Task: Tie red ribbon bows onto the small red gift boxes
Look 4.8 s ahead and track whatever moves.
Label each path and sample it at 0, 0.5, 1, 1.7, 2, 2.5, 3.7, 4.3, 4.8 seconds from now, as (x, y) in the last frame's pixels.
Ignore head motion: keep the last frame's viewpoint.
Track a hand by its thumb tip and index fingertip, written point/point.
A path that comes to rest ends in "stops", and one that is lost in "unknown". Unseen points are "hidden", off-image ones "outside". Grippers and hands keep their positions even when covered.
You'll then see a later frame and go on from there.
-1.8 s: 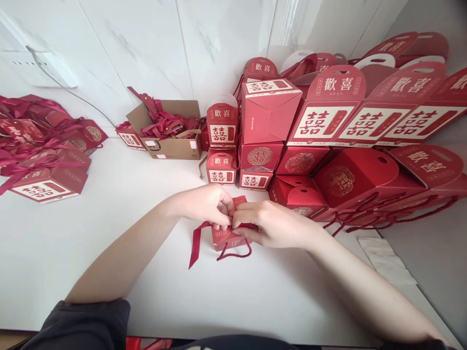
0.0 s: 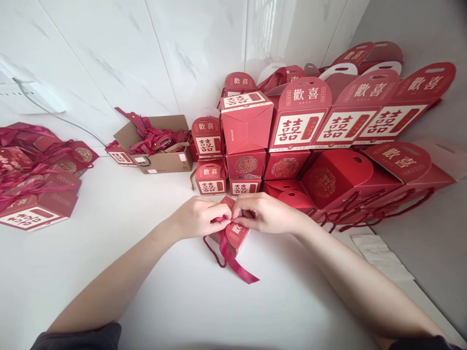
red satin ribbon: (225, 241) (225, 241) (226, 241) (226, 238) (227, 237) (228, 238) (230, 232) (232, 228) (231, 226)
right hand: (239, 220)/(236, 223) (241, 218)/(235, 218) (240, 216)/(235, 219) (243, 213)/(238, 216) (241, 211)/(237, 213) (241, 215)/(236, 215) (238, 207)/(233, 211) (246, 204)/(238, 203) (238, 212)/(231, 211)

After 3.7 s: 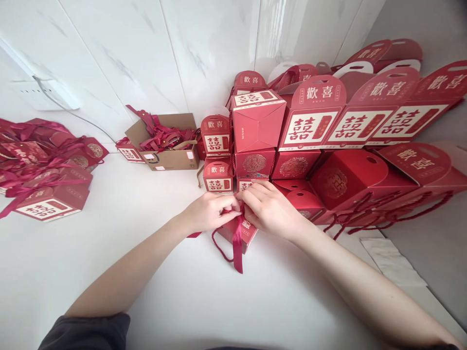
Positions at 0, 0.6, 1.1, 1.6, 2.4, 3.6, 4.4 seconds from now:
red satin ribbon: (238, 228) (239, 224) (239, 222) (239, 222) (243, 213) (239, 215) (234, 220)
left hand: (237, 212)/(234, 214) (237, 213)/(235, 215) (236, 213)/(235, 213) (238, 213)/(236, 213) (238, 214)/(235, 215) (234, 217)/(232, 212) (221, 224)/(210, 226)
right hand: (246, 204)/(241, 208) (254, 201)/(247, 200) (246, 209)/(239, 207) (262, 193)/(251, 194) (259, 201)/(244, 197) (247, 210)/(255, 215) (251, 218)/(260, 222)

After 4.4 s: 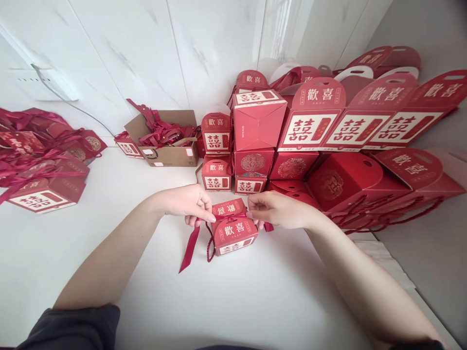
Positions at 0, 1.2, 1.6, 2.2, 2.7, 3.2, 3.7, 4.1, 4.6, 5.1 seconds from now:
small red gift box: (233, 229) (218, 221) (220, 219) (218, 217) (220, 218) (219, 227) (221, 226) (221, 228) (220, 237) (226, 238)
red satin ribbon: (231, 218) (217, 210) (218, 209) (217, 210) (219, 214) (219, 223) (218, 224) (219, 226) (215, 236) (222, 230)
left hand: (218, 221)/(207, 223) (198, 222)/(194, 222) (196, 210)/(190, 214) (194, 204)/(198, 213) (211, 211)/(199, 225) (204, 218)/(192, 230) (201, 219)/(195, 234) (199, 225)/(188, 236) (186, 254)/(190, 259) (219, 228)/(218, 235)
right hand: (248, 216)/(257, 221) (236, 204)/(247, 216) (237, 205)/(246, 218) (235, 199)/(242, 217) (236, 211)/(249, 228) (241, 219)/(250, 237) (242, 222)/(251, 238) (243, 218)/(251, 233) (241, 221)/(249, 237) (243, 217)/(250, 234)

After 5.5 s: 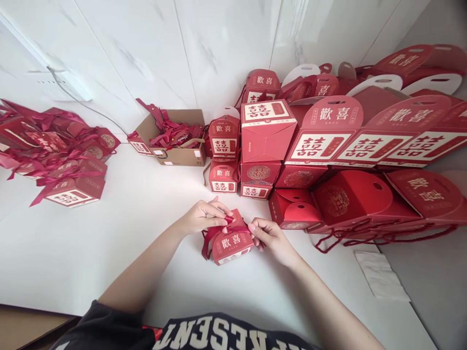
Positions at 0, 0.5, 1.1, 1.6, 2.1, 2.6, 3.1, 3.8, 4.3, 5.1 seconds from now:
small red gift box: (231, 239) (234, 227) stops
red satin ribbon: (227, 228) (232, 219) (234, 214) (228, 217) (232, 216) (233, 216) (232, 217) (226, 214) stops
left hand: (227, 223)/(227, 230) (236, 215)/(235, 218) (231, 225)/(239, 215) (234, 220)/(234, 218) (234, 221)/(226, 211) (233, 221)/(222, 212) (232, 222)/(221, 214) (233, 212)/(225, 210) (231, 214)/(235, 210) (230, 218)/(232, 215)
right hand: (250, 225)/(256, 240) (254, 217)/(258, 231) (243, 216)/(236, 220) (237, 222)/(229, 216) (237, 210)/(238, 212) (238, 216)/(239, 215) (233, 218)/(235, 215) (237, 219)/(235, 222) (238, 219)/(234, 220) (240, 220)/(231, 223)

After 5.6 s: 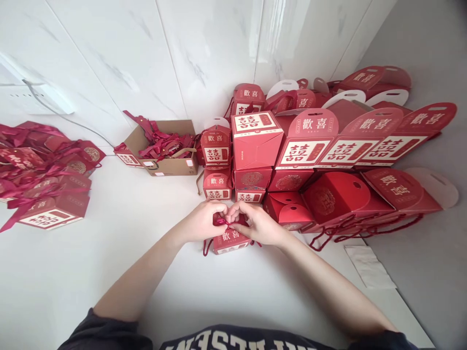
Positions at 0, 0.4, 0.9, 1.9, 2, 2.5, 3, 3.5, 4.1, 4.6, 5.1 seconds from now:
left hand: (225, 225)/(226, 225) (224, 222)/(227, 224) (223, 222)/(226, 229) (224, 223)/(218, 228) (223, 224)/(217, 230) (226, 226)/(228, 212) (213, 211)/(208, 222) (218, 226)/(232, 221) (223, 222)/(225, 217) (224, 219)/(222, 225) (226, 218)/(220, 228)
right hand: (235, 226)/(230, 219) (235, 226)/(233, 222) (232, 222)/(226, 221) (242, 216)/(241, 219) (248, 215)/(247, 218) (258, 209)/(253, 211) (230, 223)/(233, 220) (235, 228)/(230, 228) (246, 218)/(241, 216) (245, 219)/(239, 220) (250, 234)/(244, 242)

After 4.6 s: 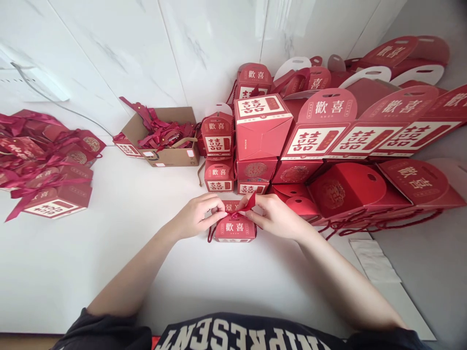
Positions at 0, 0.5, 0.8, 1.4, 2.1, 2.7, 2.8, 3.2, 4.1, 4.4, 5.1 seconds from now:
red satin ribbon: (236, 213) (235, 218) (237, 228) (230, 221) (229, 224) (231, 222) (231, 222) (232, 224) (232, 216) (233, 217) (234, 221)
left hand: (224, 211)/(222, 217) (226, 211)/(221, 220) (233, 214)/(223, 219) (234, 231)/(217, 224) (232, 236)/(220, 224) (232, 235)/(224, 221) (231, 234)/(223, 222) (231, 232)/(223, 224) (223, 208)/(208, 220) (227, 212)/(212, 221) (229, 209)/(215, 219)
right hand: (246, 212)/(240, 213) (251, 227)/(245, 235) (259, 248)/(249, 250) (237, 215)/(239, 218) (235, 219)/(238, 221) (239, 209)/(242, 221) (239, 210)/(243, 222) (243, 212)/(245, 225) (253, 213)/(253, 208) (248, 227)/(257, 244) (251, 241)/(255, 256)

